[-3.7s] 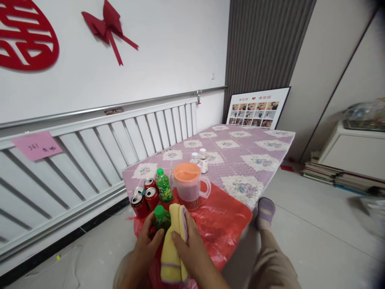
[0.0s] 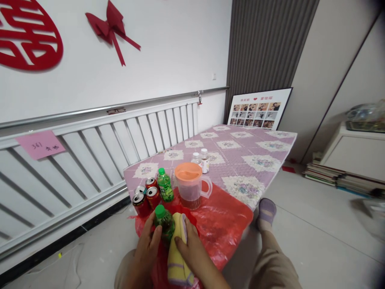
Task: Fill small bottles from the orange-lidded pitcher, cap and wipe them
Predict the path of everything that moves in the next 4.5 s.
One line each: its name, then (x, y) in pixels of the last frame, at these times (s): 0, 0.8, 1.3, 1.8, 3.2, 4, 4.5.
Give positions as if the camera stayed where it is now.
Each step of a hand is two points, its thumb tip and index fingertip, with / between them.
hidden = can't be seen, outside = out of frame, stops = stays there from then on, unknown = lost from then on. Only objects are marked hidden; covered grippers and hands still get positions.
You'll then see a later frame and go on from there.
yellow cloth with purple trim: (179, 250) (177, 250) (172, 244) (176, 249) (168, 242) (174, 247) (171, 243)
right hand: (179, 237)/(184, 214) (177, 238)/(183, 215) (174, 235)/(182, 210) (176, 238)/(181, 215) (171, 234)/(179, 209) (175, 236)/(182, 215) (173, 233)/(181, 211)

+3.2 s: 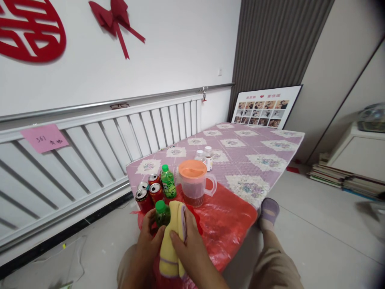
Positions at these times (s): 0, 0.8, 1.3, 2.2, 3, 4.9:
yellow cloth with purple trim: (172, 239) (177, 244) (174, 240) (175, 246) (173, 241) (174, 249)
right hand: (175, 231)/(183, 206) (178, 233)/(186, 213) (176, 230)/(185, 208) (176, 234)/(185, 213) (175, 233)/(185, 209) (177, 244)/(186, 218)

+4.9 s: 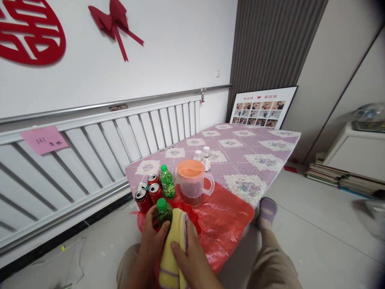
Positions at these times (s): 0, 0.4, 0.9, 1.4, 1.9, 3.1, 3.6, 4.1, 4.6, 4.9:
yellow cloth with purple trim: (173, 248) (177, 252) (172, 253) (174, 256) (172, 251) (174, 248) (175, 206) (172, 224) (176, 218) (170, 221)
right hand: (176, 242)/(184, 217) (179, 242)/(186, 220) (173, 252)/(182, 223) (176, 249)/(183, 224) (174, 245)/(183, 218) (177, 239)/(179, 213) (179, 210)/(169, 191) (180, 243)/(168, 212) (181, 226)/(174, 202) (176, 237)/(165, 214)

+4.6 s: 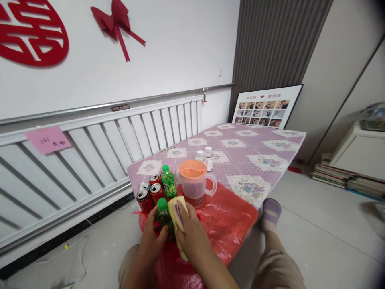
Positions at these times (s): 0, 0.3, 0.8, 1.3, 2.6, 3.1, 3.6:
yellow cloth with purple trim: (178, 218) (172, 221) (176, 216) (175, 220) (171, 222) (178, 216) (166, 225)
right hand: (183, 227)/(175, 202) (178, 238)/(166, 214) (182, 231)/(173, 206) (181, 238)/(171, 211) (178, 236)/(166, 219) (185, 230)/(175, 204) (174, 239)/(161, 225)

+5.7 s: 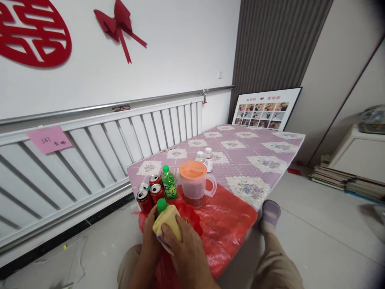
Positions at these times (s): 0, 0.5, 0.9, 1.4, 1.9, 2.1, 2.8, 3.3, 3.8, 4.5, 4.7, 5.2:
yellow cloth with purple trim: (167, 225) (179, 219) (166, 225) (181, 243) (180, 237) (179, 241) (179, 241) (178, 240) (177, 237) (176, 237) (175, 234) (176, 238)
right hand: (173, 240)/(162, 226) (186, 229)/(177, 206) (174, 240)/(162, 225) (182, 232)/(184, 211) (181, 227)/(183, 206) (180, 233)/(185, 209) stops

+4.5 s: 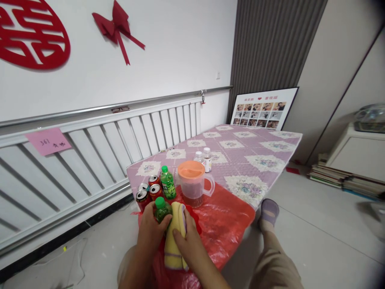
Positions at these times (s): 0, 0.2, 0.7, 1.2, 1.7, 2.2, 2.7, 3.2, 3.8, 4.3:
small green plastic bottle: (163, 213) (162, 211) (164, 214) (164, 214) (164, 215) (165, 210) (164, 203) (164, 202) (164, 202) (166, 208)
yellow cloth with purple trim: (175, 236) (174, 232) (175, 236) (176, 241) (175, 238) (175, 232) (170, 223) (169, 225) (169, 226) (176, 228)
right hand: (177, 230)/(183, 207) (177, 227)/(183, 204) (177, 230)/(183, 207) (177, 232)/(184, 210) (177, 230)/(184, 208) (176, 224)/(184, 204) (173, 221)/(184, 200) (171, 223)/(186, 202) (171, 225)/(184, 203) (178, 225)/(183, 201)

